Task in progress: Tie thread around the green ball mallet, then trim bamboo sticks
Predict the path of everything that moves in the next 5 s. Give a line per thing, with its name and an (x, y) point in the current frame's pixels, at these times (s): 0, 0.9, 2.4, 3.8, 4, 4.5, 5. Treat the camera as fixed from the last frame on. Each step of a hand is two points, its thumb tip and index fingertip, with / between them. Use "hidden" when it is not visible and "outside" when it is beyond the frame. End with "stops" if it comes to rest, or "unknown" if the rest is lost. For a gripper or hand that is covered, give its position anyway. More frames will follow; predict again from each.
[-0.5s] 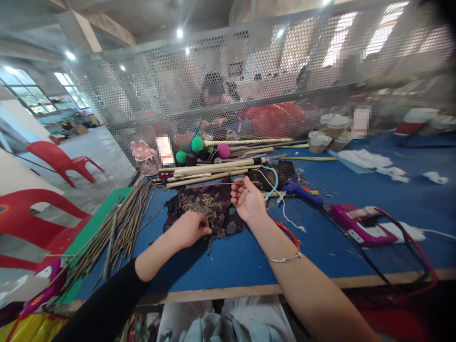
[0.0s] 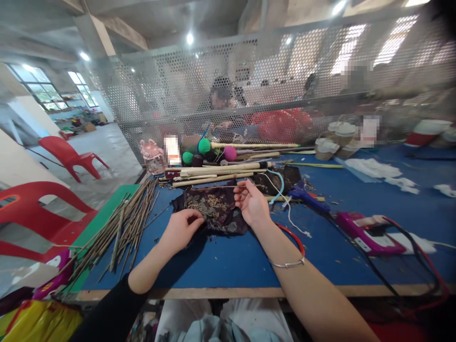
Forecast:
scissors with red and yellow handles: (286, 236) (286, 236) (230, 203) (222, 225) (220, 225) (226, 198) (214, 210)
thin bamboo stick: (217, 188) (210, 203) (199, 197) (195, 222) (194, 225) (192, 231) (198, 202)
left hand: (203, 219)/(203, 221) (205, 245)/(210, 244) (197, 202)/(197, 208) (203, 214)/(201, 220) (204, 217)/(201, 222) (204, 211)/(205, 216) (201, 197)/(204, 199)
right hand: (247, 181)/(240, 185) (227, 196)/(223, 201) (220, 210)/(224, 199) (209, 227)/(221, 231) (208, 224)/(219, 232) (218, 195)/(220, 203) (203, 219)/(210, 200)

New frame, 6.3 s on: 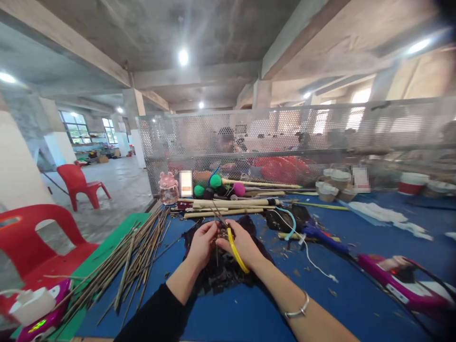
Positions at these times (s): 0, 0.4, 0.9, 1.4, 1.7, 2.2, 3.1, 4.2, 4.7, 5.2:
thin bamboo stick: (217, 244) (218, 245) (216, 238) (215, 238) (213, 240) (214, 247) (214, 245) (214, 231) (218, 232) (217, 240)

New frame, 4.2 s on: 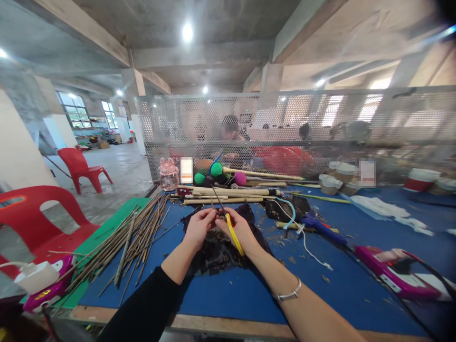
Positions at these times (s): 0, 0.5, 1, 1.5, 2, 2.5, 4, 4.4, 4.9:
thin bamboo stick: (213, 215) (217, 216) (215, 224) (215, 221) (214, 219) (213, 219) (213, 215) stops
right hand: (217, 223)/(219, 213) (218, 228)/(221, 215) (218, 226)/(221, 217) (217, 227)/(220, 220) (216, 231)/(220, 217) (216, 229)/(219, 219) (218, 228)/(221, 217) (215, 232)/(220, 216) (214, 233)/(220, 215)

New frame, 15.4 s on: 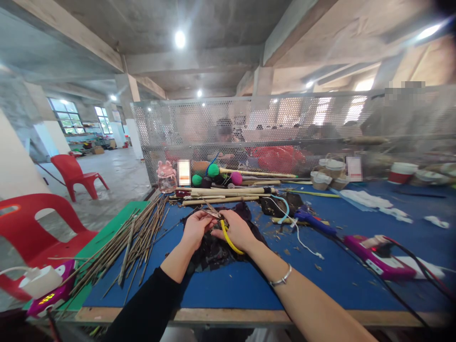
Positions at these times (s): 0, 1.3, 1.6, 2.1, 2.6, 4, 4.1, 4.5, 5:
scissors with red and yellow handles: (223, 225) (223, 225) (223, 226) (223, 226) (227, 221) (237, 215) stops
thin bamboo stick: (210, 215) (208, 213) (207, 213) (206, 213) (207, 218) (214, 210) (213, 213) (220, 211) (216, 213)
left hand: (216, 215)/(213, 214) (212, 214)/(202, 214) (211, 215)/(200, 212) (209, 215)/(199, 212) (204, 220)/(201, 218) (206, 200)/(205, 201) (205, 204)/(204, 204) (214, 216)/(217, 217) (205, 204)/(205, 208)
right hand: (213, 232)/(218, 215) (214, 228)/(217, 221) (214, 232)/(218, 217) (214, 231)/(217, 223) (219, 224)/(222, 215) (226, 215)/(226, 209) (226, 216)/(225, 210) (232, 213)/(230, 207) (229, 216)/(227, 209)

